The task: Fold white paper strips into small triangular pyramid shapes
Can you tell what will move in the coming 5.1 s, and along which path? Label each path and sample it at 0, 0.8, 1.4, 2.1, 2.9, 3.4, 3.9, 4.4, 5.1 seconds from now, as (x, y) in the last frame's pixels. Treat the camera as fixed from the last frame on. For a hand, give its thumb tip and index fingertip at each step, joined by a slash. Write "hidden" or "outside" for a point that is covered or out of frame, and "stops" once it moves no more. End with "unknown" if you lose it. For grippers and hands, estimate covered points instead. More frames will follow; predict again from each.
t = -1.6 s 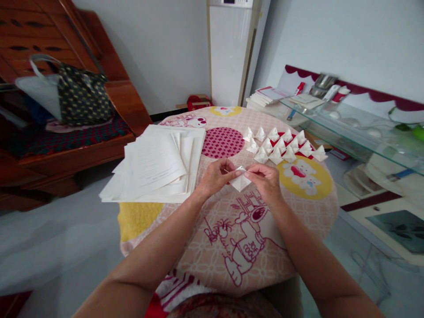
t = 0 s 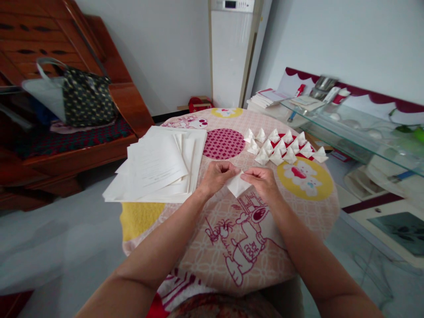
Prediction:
small folded white paper: (238, 184) (249, 184) (246, 180) (246, 177) (248, 173) (237, 175) (235, 181) (239, 191) (238, 192)
left hand: (241, 169)/(236, 177) (233, 189)/(227, 191) (241, 176)/(234, 183) (242, 176)/(234, 183) (249, 182)/(242, 188) (231, 166)/(227, 172) (230, 174)/(231, 174) (234, 187)/(238, 189) (232, 198)/(236, 192)
right hand: (241, 176)/(242, 180) (249, 177)/(252, 180) (248, 173)/(250, 176) (250, 170)/(251, 172) (253, 167)/(256, 171) (243, 181)/(245, 184) (236, 186)/(242, 189) (245, 189)/(248, 192) (243, 195)/(237, 197)

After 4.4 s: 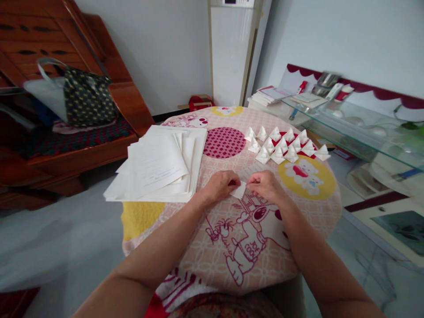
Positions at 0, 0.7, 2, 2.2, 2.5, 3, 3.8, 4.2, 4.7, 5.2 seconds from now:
left hand: (234, 186)/(238, 188) (233, 197)/(236, 191) (226, 192)/(228, 196) (227, 189)/(228, 193) (230, 192)/(230, 192) (230, 189)/(228, 192) (225, 186)/(220, 189) (224, 188)/(221, 190) (223, 186)/(223, 187) (232, 192)/(235, 196)
right hand: (246, 187)/(248, 191) (244, 194)/(238, 196) (241, 194)/(243, 200) (241, 191)/(241, 197) (241, 190)/(243, 196) (242, 191)/(242, 195) (242, 189)/(244, 193) (241, 190)/(244, 193) (241, 189)/(244, 193) (246, 191)/(248, 195)

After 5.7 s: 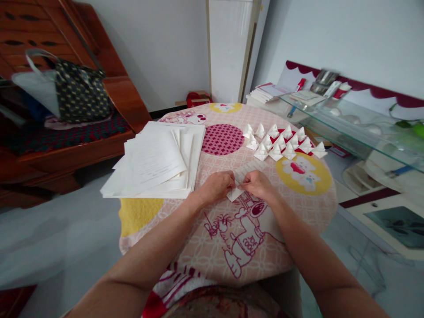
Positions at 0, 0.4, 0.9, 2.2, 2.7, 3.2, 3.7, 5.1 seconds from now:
small folded white paper: (235, 192) (235, 192) (236, 191) (231, 189) (233, 190) (230, 181) (237, 169) (233, 183)
left hand: (230, 188)/(233, 192) (230, 189)/(234, 192) (231, 189)/(234, 192) (217, 186)/(230, 181) (232, 185)/(233, 179) (229, 175)/(232, 173) (235, 172)/(233, 168) (227, 183)/(232, 183)
right hand: (239, 187)/(245, 189) (241, 188)/(245, 190) (244, 190)/(246, 190) (240, 188)/(245, 190) (240, 188)/(245, 189) (238, 179)/(242, 183) (239, 173)/(240, 176) (237, 183)/(237, 189)

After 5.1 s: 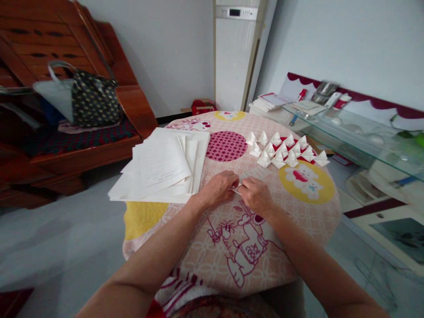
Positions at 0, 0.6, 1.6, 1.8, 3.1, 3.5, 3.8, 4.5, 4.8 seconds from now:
left hand: (231, 189)/(236, 189) (229, 196)/(231, 199) (232, 189)/(231, 194) (231, 189)/(229, 192) (230, 188)/(226, 189) (230, 188)/(226, 188) (229, 188)/(226, 189) (233, 189)/(240, 192) (233, 189)/(240, 191)
right hand: (240, 190)/(240, 195) (244, 198)/(246, 205) (246, 194)/(249, 199) (245, 194)/(248, 199) (246, 192)/(247, 198) (247, 192)/(248, 198) (247, 192)/(248, 198) (241, 193)/(246, 193) (248, 195)/(248, 194)

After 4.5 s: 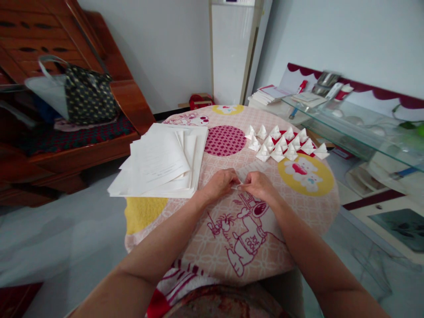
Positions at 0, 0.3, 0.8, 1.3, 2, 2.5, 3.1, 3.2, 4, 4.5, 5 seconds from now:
small folded white paper: (240, 185) (239, 186) (237, 186) (238, 184) (234, 184) (239, 184) (236, 179) (235, 177) (237, 172) (240, 169) (241, 171)
left hand: (233, 184)/(239, 186) (232, 184)/(240, 186) (231, 183)/(239, 185) (232, 186)/(238, 184) (221, 186)/(237, 180) (233, 184)/(233, 181) (240, 170)/(231, 180) (239, 169)/(229, 178) (234, 168)/(231, 171) (234, 166)/(233, 169) (237, 164)/(235, 170)
right hand: (241, 188)/(245, 187) (247, 189)/(247, 189) (239, 186)/(244, 186) (238, 188)/(242, 187) (238, 188)/(242, 188) (240, 184)/(244, 185) (241, 174)/(245, 183) (242, 172)/(244, 181) (239, 173)/(239, 177) (242, 170)/(240, 177) (237, 173)/(238, 177)

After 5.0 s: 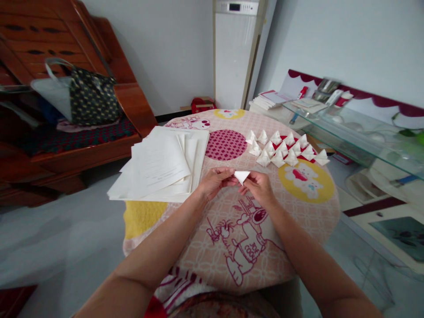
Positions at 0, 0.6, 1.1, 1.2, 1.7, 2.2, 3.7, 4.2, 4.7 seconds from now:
small folded white paper: (242, 176) (238, 181) (238, 184) (238, 185) (239, 185) (236, 182) (236, 182) (235, 180) (236, 178)
left hand: (238, 169)/(236, 175) (239, 177)/(238, 175) (237, 178)/(238, 176) (237, 179)/(239, 178) (240, 177)/(237, 180) (236, 175)/(233, 180) (239, 172)/(231, 183) (238, 170)/(228, 183) (240, 173)/(233, 183)
right hand: (238, 178)/(239, 181) (239, 179)/(240, 186) (241, 176)/(240, 184) (239, 178)/(240, 186) (241, 177)/(242, 186) (235, 184)/(239, 191) (237, 184)/(242, 194) (237, 183)/(239, 191) (239, 181)/(239, 189)

